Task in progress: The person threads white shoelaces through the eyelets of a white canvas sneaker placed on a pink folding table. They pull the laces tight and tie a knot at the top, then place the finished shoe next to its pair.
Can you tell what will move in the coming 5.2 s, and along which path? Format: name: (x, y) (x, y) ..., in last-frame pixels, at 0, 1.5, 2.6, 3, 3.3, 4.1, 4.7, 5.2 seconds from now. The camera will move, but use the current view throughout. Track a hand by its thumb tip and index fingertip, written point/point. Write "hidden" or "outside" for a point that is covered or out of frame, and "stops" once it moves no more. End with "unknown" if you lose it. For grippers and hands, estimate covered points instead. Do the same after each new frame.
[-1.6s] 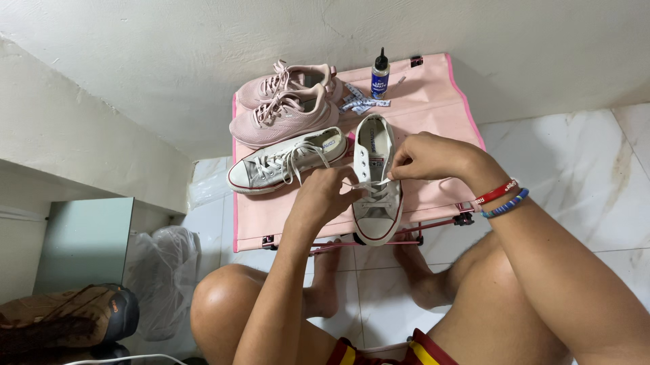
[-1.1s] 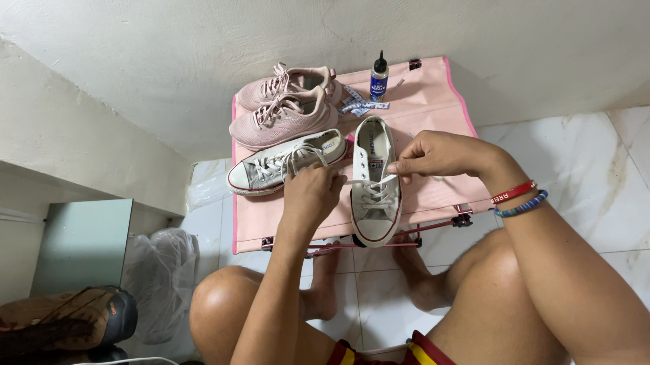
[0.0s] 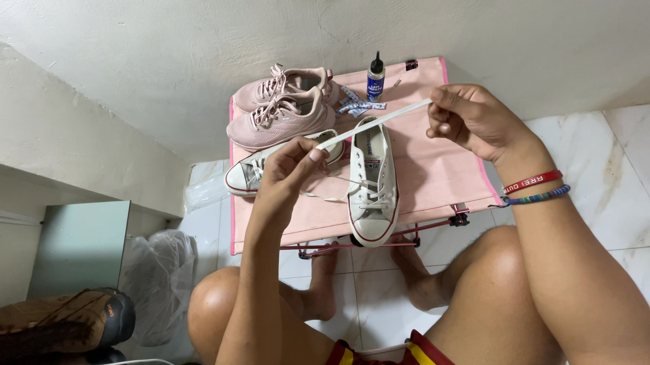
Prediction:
white shoelace: (372, 124) (395, 211) (394, 211) (395, 207) (382, 191) (356, 176) (357, 170) (361, 174)
left hand: (319, 152)/(327, 154) (367, 175)/(371, 178) (370, 182)/(375, 178) (368, 175)/(370, 176) (353, 155)/(352, 155) (316, 176)/(321, 174) (309, 162)/(314, 162) (314, 169)/(318, 168)
right hand: (433, 92)/(433, 113) (391, 179)/(393, 191) (387, 180)/(390, 191) (392, 144)/(386, 148) (386, 157)/(377, 155) (401, 175)/(400, 174) (382, 183)/(394, 181) (388, 179)/(389, 175)

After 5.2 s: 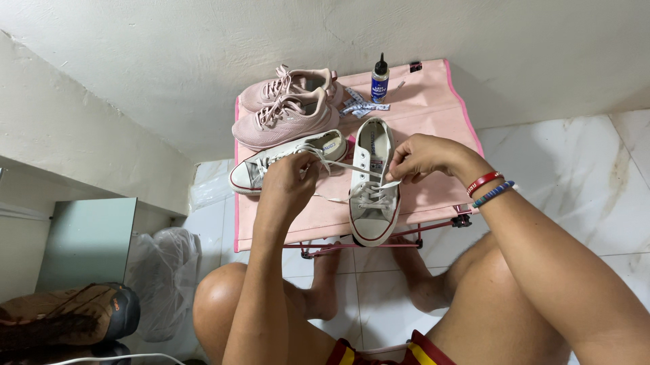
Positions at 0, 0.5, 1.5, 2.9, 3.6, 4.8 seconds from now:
white shoelace: (364, 173) (365, 174) (363, 174) (365, 172) (365, 174) (387, 178)
left hand: (318, 168)/(321, 167) (318, 168)/(321, 169) (309, 157)/(313, 159) (308, 149)/(315, 158) (295, 137)/(302, 149) (357, 194)/(354, 183)
right hand: (391, 178)/(392, 175) (384, 171)/(389, 175) (388, 185)/(399, 191) (388, 148)/(383, 143) (392, 167)/(385, 173) (412, 156)/(417, 154)

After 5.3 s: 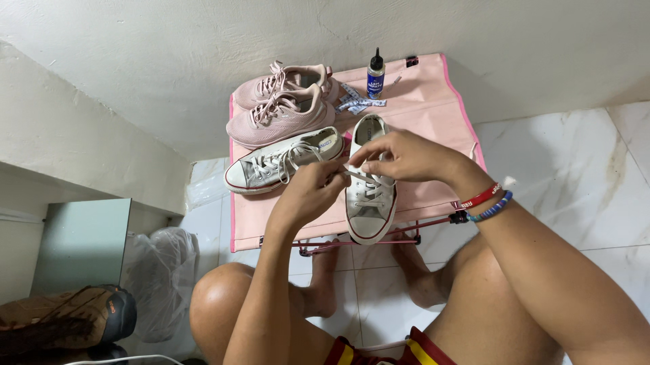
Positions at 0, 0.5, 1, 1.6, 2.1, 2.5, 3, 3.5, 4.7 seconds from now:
white shoelace: (364, 177) (350, 161) (348, 148) (357, 154) (363, 191) (366, 203) (366, 202) (366, 201) (372, 195)
left hand: (347, 179)/(349, 184) (319, 165)/(320, 164) (295, 159)/(303, 161) (313, 165)/(319, 165) (332, 162)/(339, 175) (339, 171)/(348, 159) (350, 174)/(353, 173) (355, 171)/(354, 169) (358, 178)/(354, 170)
right hand: (365, 168)/(350, 165) (361, 164)/(362, 172) (384, 137)/(389, 157) (398, 142)/(393, 161) (370, 181)/(374, 198) (373, 167)/(373, 172) (372, 170)/(366, 173) (370, 171)/(363, 172) (370, 164)/(384, 168)

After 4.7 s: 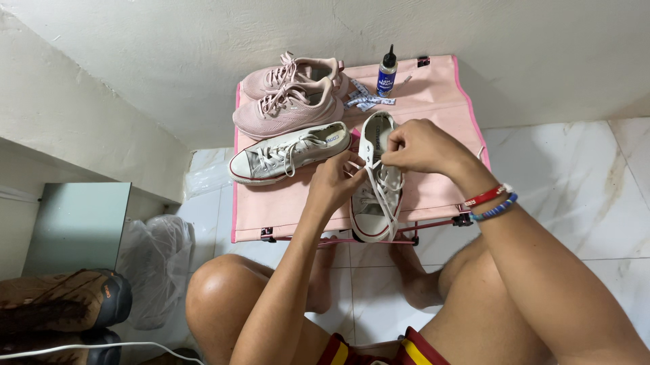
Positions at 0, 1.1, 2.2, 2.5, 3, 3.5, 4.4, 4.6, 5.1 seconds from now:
white shoelace: (381, 193) (392, 166) (384, 168) (385, 167) (390, 159) (388, 160) (389, 170) (399, 160) (395, 171)
left hand: (367, 175)/(363, 167) (380, 153)/(381, 151) (360, 183)/(366, 173) (361, 173)/(367, 170) (364, 171)/(366, 168) (361, 173)/(365, 166) (371, 185)/(378, 144) (373, 183)/(372, 149) (382, 190)/(370, 161)
right hand: (381, 161)/(394, 166) (418, 115)/(410, 119) (388, 123)/(394, 143) (390, 124)/(396, 143) (406, 161)/(412, 168) (402, 137)/(401, 139) (405, 167)/(411, 176) (423, 138)/(434, 151) (391, 160)/(389, 143)

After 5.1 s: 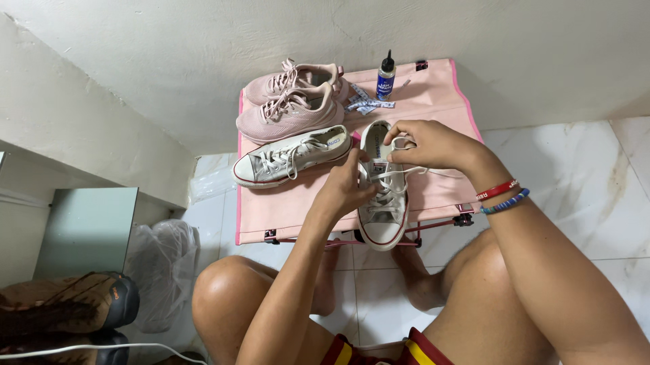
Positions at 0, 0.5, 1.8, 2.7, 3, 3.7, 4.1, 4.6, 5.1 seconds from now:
white shoelace: (394, 172) (386, 180) (381, 194) (384, 186) (383, 166) (382, 145) (398, 153) (392, 167) (409, 167)
left hand: (381, 191)/(369, 163) (312, 174)/(290, 134) (365, 172)/(371, 166) (384, 181)/(388, 172) (381, 163)/(377, 155) (362, 166)/(358, 157) (298, 127)/(307, 135) (301, 148)/(273, 170) (363, 177)/(366, 166)
right hand: (389, 162)/(388, 145) (391, 178)/(393, 170) (381, 191)/(391, 186) (388, 172)/(398, 180) (383, 156)/(390, 156) (399, 125)/(408, 138) (468, 63)/(476, 87) (487, 59)/(481, 51) (440, 77)/(440, 59)

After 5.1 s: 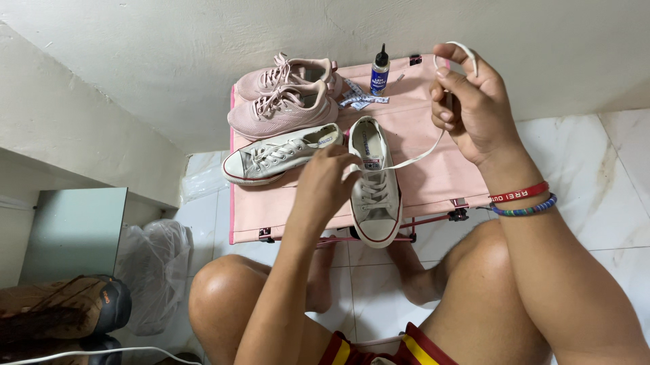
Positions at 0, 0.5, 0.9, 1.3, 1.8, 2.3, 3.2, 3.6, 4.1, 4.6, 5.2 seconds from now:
white shoelace: (406, 163) (419, 146) (417, 144) (424, 156) (416, 150) (416, 146) (435, 146) (417, 142) (400, 168) (393, 173) (392, 173)
left hand: (359, 174)/(362, 163) (381, 176)/(381, 174) (393, 185)/(390, 191) (400, 199)/(396, 202) (397, 178)/(401, 181) (394, 173)/(397, 174) (397, 181)/(399, 184) (378, 165)/(385, 150) (376, 172)/(377, 168) (378, 170)/(378, 167) (367, 163)/(368, 163)
right hand: (437, 71)/(436, 53) (487, 45)/(477, 43) (455, 74)/(444, 67) (464, 75)/(481, 58) (455, 71)/(442, 62) (461, 62)/(456, 62) (497, 48)/(487, 31) (459, 76)/(457, 81) (409, 159)/(403, 163) (397, 160)/(395, 164) (398, 141)/(378, 136)

